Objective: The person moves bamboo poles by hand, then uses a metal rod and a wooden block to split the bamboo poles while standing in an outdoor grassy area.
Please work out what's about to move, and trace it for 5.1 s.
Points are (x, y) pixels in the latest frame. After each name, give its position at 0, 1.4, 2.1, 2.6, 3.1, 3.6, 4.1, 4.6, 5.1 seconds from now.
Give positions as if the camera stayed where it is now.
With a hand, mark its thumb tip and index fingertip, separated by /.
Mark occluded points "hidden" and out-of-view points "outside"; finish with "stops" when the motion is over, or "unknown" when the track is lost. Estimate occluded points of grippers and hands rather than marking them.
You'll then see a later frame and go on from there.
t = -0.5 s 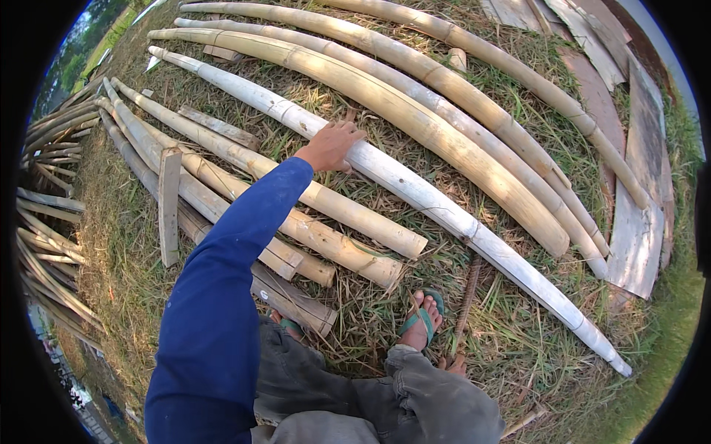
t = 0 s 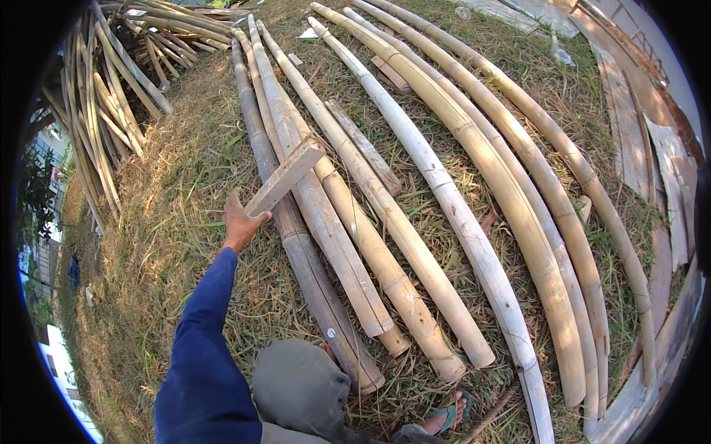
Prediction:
wooden block: (284, 178) (202, 383) outside outside (486, 366) (470, 367) (468, 362) (491, 358) (491, 358)
rusty ribbed metal rod: (489, 415) hidden (600, 429) (614, 399) (604, 407) (542, 437) (500, 428) (493, 421) outside
left hand: (268, 211)/(243, 190) outside/(146, 416) unknown

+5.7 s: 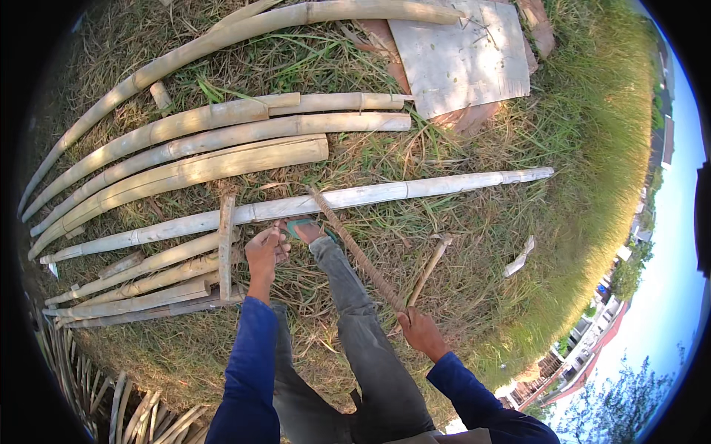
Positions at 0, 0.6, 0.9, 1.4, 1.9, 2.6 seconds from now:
wooden block: (226, 245) (226, 245) (230, 246) (216, 287) (261, 384) (216, 348)
rusty ribbed metal rod: (370, 270) (365, 249) (375, 239) (355, 235) (242, 301) (213, 332)
left hand: (276, 231)/(278, 229) (294, 203)/(272, 197) (240, 259)/(220, 253) (239, 312)/(230, 306) (281, 389)/(284, 391) (238, 356)/(237, 361)
right hand: (398, 316)/(408, 315) (385, 295)/(395, 290) (401, 289)/(411, 281) (378, 278)/(395, 266) (278, 336)/(293, 334) (252, 378)/(261, 361)

